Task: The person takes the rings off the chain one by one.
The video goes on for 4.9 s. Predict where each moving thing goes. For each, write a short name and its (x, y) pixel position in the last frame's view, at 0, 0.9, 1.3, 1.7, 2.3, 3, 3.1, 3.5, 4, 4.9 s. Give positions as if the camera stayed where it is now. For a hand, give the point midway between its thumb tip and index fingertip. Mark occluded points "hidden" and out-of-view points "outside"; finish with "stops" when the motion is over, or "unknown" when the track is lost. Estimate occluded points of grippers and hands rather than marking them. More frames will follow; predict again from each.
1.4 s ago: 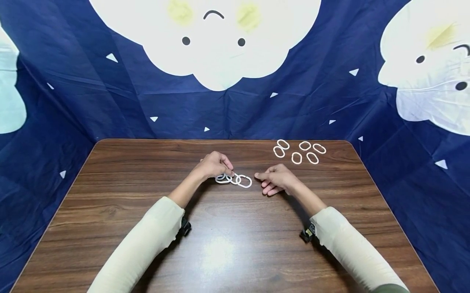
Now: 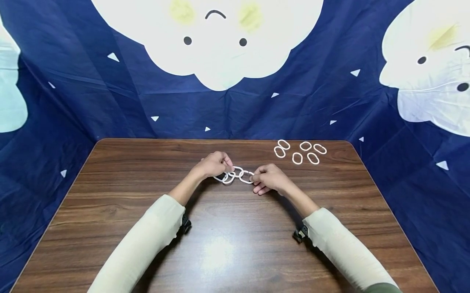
white oval plastic ring: (247, 177) (244, 176) (243, 175) (244, 176) (256, 174) (279, 166) (282, 165) (285, 165) stops
white oval plastic ring: (237, 172) (242, 165) (243, 165) (242, 163) (242, 164) (241, 164) (242, 165) (243, 166) stops
white oval plastic ring: (228, 177) (237, 172) stops
white oval plastic ring: (220, 177) (229, 175) (228, 174) (230, 177) stops
right hand: (245, 181) (239, 180) (237, 179) (240, 180) (251, 178) (273, 171) (277, 171) (282, 170) (282, 170) (261, 174)

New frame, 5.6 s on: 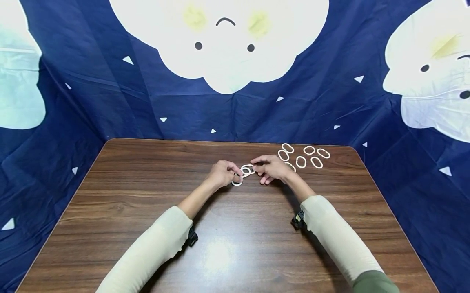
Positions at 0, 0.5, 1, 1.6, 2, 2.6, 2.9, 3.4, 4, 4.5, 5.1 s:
white oval plastic ring: (249, 169) (249, 171) (251, 172) (253, 170) (253, 168) (255, 168) (258, 170) (265, 165) (267, 158) stops
left hand: (236, 179) (236, 178) (235, 178) (234, 178) (235, 171) (233, 168) (234, 170) (234, 170) (233, 170) (233, 170) (229, 174)
right hand: (246, 165) (246, 171) (250, 172) (251, 171) (251, 172) (253, 173) (256, 173) (261, 168) (264, 162) (267, 159) (254, 166)

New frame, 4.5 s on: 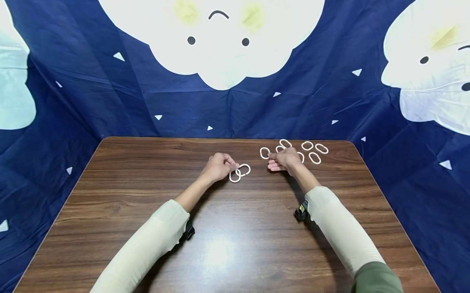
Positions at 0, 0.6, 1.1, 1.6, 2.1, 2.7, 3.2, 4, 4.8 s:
white oval plastic ring: (244, 170) (243, 170) (243, 170) (243, 170) (244, 171) (245, 168) (244, 166) (242, 163) (255, 161)
right hand: (264, 156) (251, 163) (242, 167) (239, 166) (238, 169) (243, 169) (243, 169) (241, 167) (254, 164)

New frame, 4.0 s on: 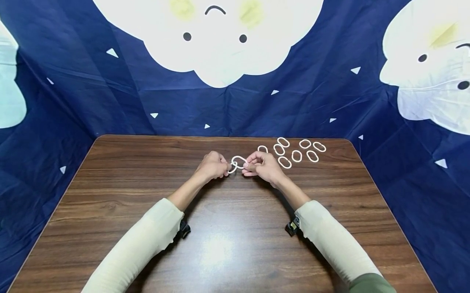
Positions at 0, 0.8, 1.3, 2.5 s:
white oval plastic ring: (239, 162) (253, 160) (261, 166) (262, 167)
left hand: (223, 168) (221, 169) (216, 168) (213, 165)
right hand: (238, 166) (252, 163) (259, 168) (263, 169)

